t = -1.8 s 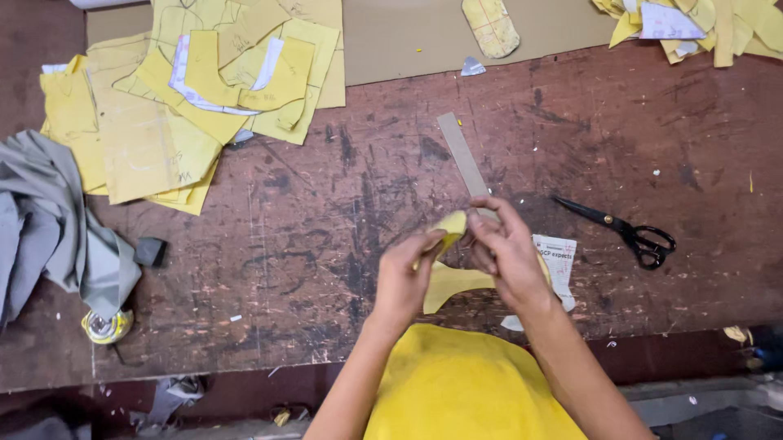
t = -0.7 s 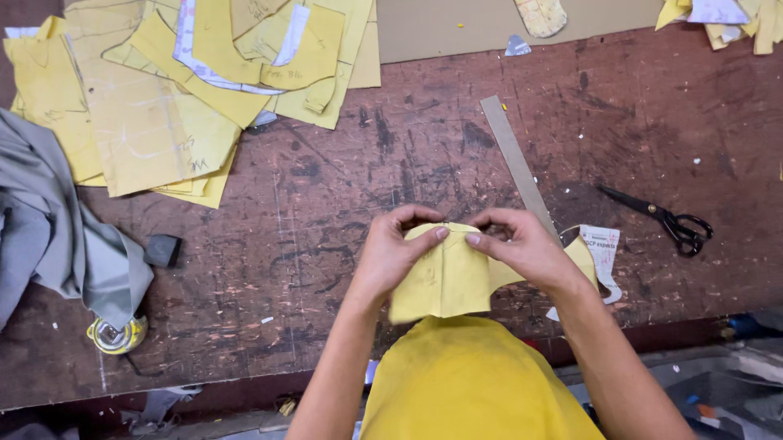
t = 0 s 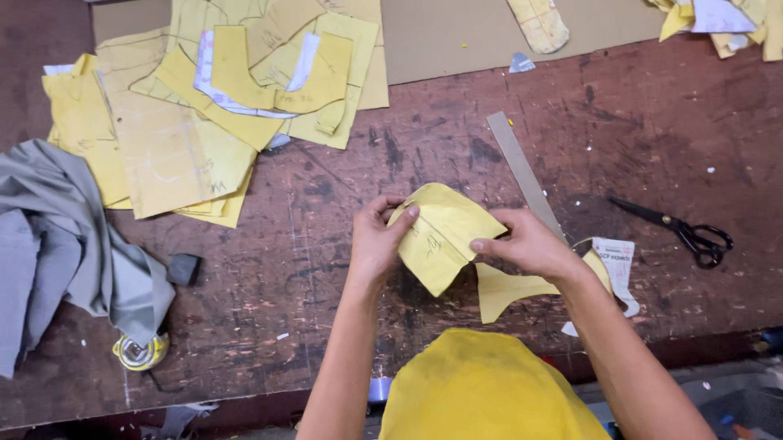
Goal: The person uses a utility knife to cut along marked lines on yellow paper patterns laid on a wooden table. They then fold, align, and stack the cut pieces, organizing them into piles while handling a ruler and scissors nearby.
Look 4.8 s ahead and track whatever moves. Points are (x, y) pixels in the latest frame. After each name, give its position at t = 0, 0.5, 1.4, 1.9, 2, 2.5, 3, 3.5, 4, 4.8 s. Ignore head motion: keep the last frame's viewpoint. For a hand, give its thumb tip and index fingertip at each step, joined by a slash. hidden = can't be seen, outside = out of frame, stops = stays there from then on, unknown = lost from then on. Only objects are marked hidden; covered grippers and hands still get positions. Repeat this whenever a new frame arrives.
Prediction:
yellow rounded paper pattern marked Fr R: (440, 235) (442, 230) (431, 212) (421, 206) (423, 204) (420, 208) (414, 206) (288, 55) (278, 52) (303, 48)
left hand: (422, 209)/(417, 198) (417, 247)/(401, 216) (433, 236)/(434, 203) (414, 230)/(392, 190) (409, 232)/(385, 190) (409, 217)/(389, 183) (388, 186)/(386, 182) (258, 49)/(247, 22) (307, 67)/(285, 37) (482, 148)/(473, 125)
right hand: (474, 241)/(472, 226) (457, 221)/(456, 202) (456, 223)/(468, 193) (446, 222)/(448, 185) (447, 222)/(448, 183) (445, 224)/(452, 182) (456, 211)/(464, 179) (456, 212)/(464, 181) (452, 207)/(462, 179) (704, 82)/(710, 79)

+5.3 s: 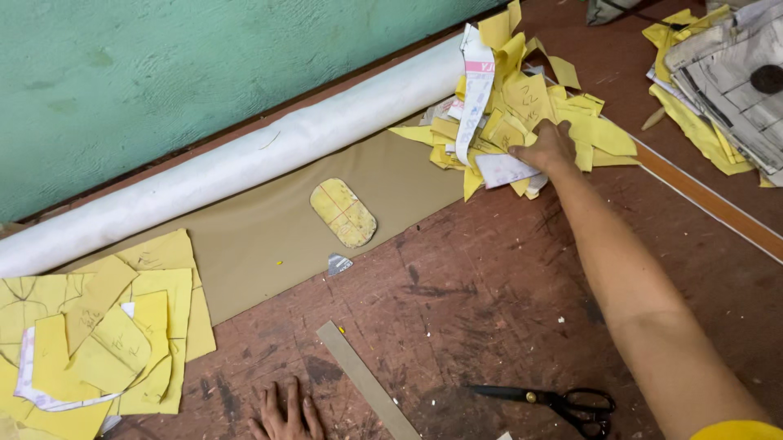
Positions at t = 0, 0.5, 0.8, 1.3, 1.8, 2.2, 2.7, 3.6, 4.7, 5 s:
yellow rounded paper pattern marked Fr R: (113, 351) (113, 351) (113, 351) (113, 351) (113, 351) (113, 351) (113, 351) (34, 376) outside outside
yellow rounded paper pattern marked Fr L: (529, 108) (518, 197) (416, 377) (420, 392) (429, 385) (399, 417) (362, 434) outside outside outside
small folded yellow paper piece: hidden hidden hidden (368, 439) outside stops
left hand: (306, 396)/(292, 379) (296, 401)/(278, 383) (412, 425)/(375, 395) outside/(345, 429) (414, 428)/(412, 420) outside/(335, 435) outside (58, 377)/(31, 368) outside outside
right hand: (514, 152)/(538, 132) (525, 218)/(529, 198) (434, 393)/(435, 363) (447, 405)/(445, 403) (460, 411)/(453, 403) (442, 435)/(438, 430) outside outside outside outside

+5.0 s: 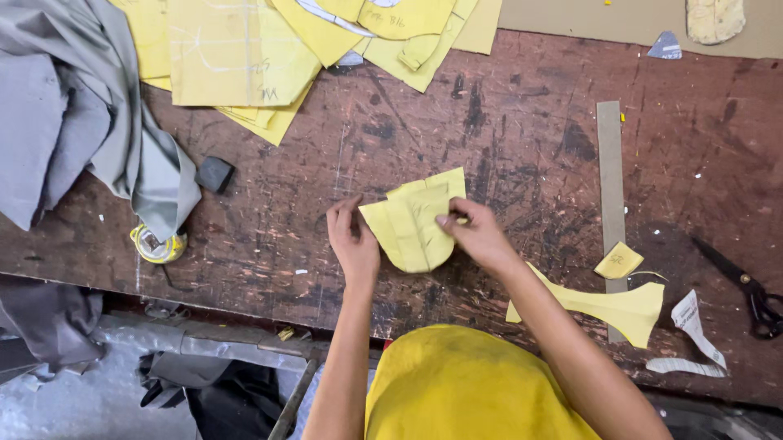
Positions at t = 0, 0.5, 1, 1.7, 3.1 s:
yellow rounded paper pattern marked Fr L: (411, 229) (432, 210) (444, 208) (436, 198) (430, 203)
left hand: (364, 215)/(362, 195) (435, 229)/(421, 196) (443, 227)/(426, 187) (428, 232)/(403, 185) (425, 231)/(418, 192)
right hand: (442, 221)/(443, 218) (461, 206)/(468, 201) (468, 204)/(471, 171) (458, 227)/(471, 177) (452, 224)/(463, 177)

